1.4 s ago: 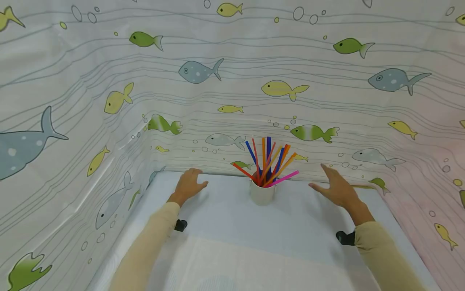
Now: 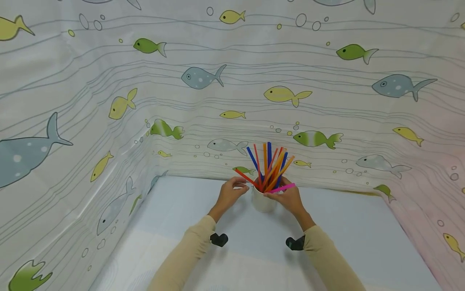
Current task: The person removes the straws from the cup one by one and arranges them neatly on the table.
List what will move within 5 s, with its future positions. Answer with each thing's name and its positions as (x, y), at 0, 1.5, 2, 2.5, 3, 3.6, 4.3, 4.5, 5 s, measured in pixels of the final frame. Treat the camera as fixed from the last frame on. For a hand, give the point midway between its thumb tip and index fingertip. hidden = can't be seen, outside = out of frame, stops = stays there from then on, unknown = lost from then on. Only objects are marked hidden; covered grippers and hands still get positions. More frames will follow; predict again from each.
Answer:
red straw: (246, 178) (246, 168) (233, 145) (227, 161) (228, 191) (229, 209) (228, 214) stops
left hand: (243, 184) (239, 164) (225, 138) (220, 151) (224, 175) (225, 193) (226, 200) stops

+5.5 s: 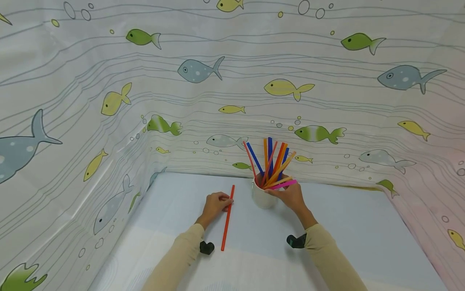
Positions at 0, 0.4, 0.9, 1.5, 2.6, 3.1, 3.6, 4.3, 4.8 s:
pink straw: (282, 186) (282, 186) (282, 186) (282, 186) (283, 185) (283, 186) (282, 178) (267, 159) (242, 153)
left hand: (227, 201) (226, 201) (229, 191) (261, 190) (277, 188) (277, 188) (276, 183) (265, 156) (238, 146)

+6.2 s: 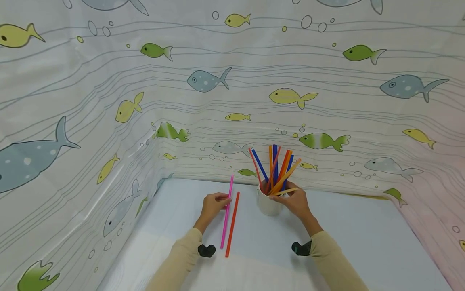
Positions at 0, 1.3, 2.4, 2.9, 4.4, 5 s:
pink straw: (227, 212) (228, 223) (234, 226) stops
left hand: (226, 199) (225, 209) (226, 203) (236, 184) (260, 172) (261, 171)

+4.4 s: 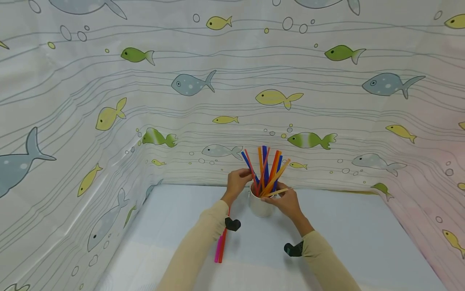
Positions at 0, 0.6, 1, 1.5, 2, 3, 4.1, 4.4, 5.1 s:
blue straw: (253, 172) (253, 172) (249, 171) (238, 166) (222, 159) (210, 193) (210, 219) (212, 219) (220, 228)
left hand: (250, 173) (251, 173) (245, 169) (231, 159) (215, 150) (207, 178) (213, 205) stops

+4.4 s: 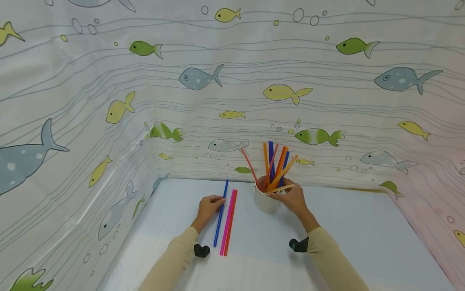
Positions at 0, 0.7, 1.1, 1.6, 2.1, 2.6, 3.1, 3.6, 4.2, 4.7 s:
blue straw: (221, 213) (231, 222) stops
left hand: (220, 200) (220, 203) (217, 203) (217, 200) (228, 185) (246, 172) (254, 170) (261, 167) stops

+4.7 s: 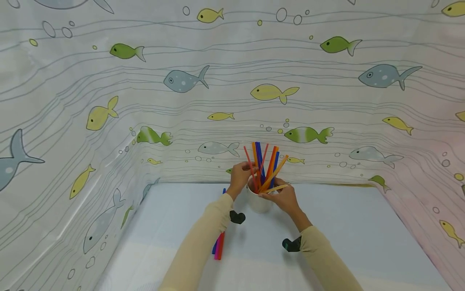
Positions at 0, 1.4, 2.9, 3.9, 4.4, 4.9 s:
orange straw: (257, 166) (224, 142) (210, 191) (213, 217) (212, 218) (215, 220)
left hand: (253, 166) (218, 134) (207, 179) (210, 204) stops

